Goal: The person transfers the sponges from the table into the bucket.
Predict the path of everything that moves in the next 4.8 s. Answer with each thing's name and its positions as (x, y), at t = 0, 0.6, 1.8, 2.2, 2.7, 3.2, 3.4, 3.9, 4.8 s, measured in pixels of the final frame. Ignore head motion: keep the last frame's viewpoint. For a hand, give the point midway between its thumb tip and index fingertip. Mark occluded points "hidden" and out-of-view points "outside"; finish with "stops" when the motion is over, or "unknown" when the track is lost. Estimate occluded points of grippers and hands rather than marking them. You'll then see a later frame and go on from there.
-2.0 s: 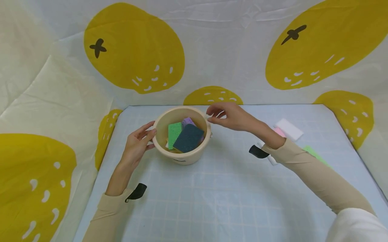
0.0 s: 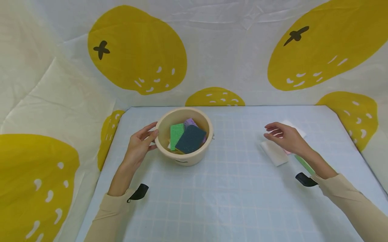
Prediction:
white sponge: (275, 153) (275, 153) (271, 155) (271, 156) (268, 155) (267, 148) (265, 145) (259, 136) (241, 120)
right hand: (266, 133) (273, 141) (271, 149) (269, 148) (267, 145) (268, 137) (267, 134) (264, 125) (247, 109)

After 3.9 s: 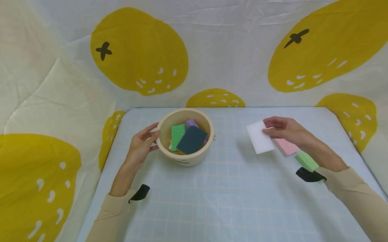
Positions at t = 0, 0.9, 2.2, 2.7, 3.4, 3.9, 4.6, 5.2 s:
white sponge: (260, 137) (242, 121) (202, 119) (187, 124) (176, 131) stops
right hand: (265, 126) (248, 110) (206, 107) (189, 113) (176, 122) (175, 123) (189, 118) (202, 113)

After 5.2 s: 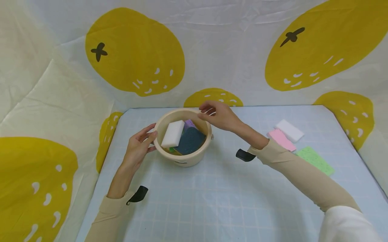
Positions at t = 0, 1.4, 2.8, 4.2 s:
right hand: (199, 113) (243, 117) (281, 130) (285, 141)

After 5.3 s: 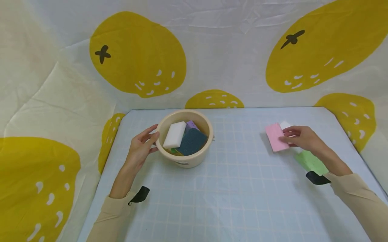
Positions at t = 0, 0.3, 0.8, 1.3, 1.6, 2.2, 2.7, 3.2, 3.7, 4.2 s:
pink sponge: (277, 137) (275, 132) (270, 124) (262, 114) (254, 111) (233, 108) (215, 110) (200, 119) (194, 125) (193, 127)
right hand: (283, 136) (281, 131) (277, 122) (268, 113) (261, 109) (239, 106) (220, 109) (204, 117) (196, 122) (196, 127)

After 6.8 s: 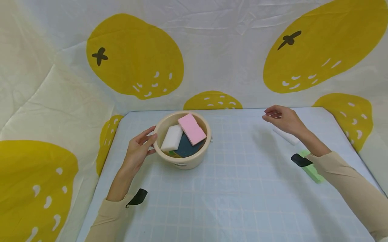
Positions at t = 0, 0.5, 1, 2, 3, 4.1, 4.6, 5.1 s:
white sponge: (287, 136) (287, 136) (287, 136) (286, 133) (285, 134) (274, 119) (262, 112) (242, 107)
right hand: (265, 115) (275, 117) (284, 120) (294, 130) (294, 130) (284, 117) (271, 109) (251, 104)

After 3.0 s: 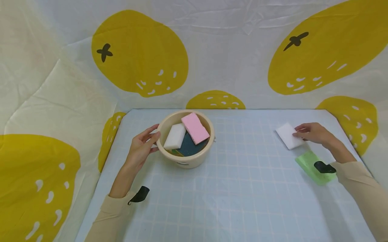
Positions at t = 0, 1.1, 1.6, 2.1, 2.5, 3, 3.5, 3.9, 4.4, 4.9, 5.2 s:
white sponge: (290, 136) (279, 120) (267, 112) (248, 107) (232, 106) (212, 111) (194, 118) (183, 125) (180, 129) (176, 132) (177, 134)
right hand: (298, 132) (288, 119) (275, 110) (255, 104) (239, 104) (218, 108) (199, 116) (187, 122) (182, 124) (177, 127) (181, 125)

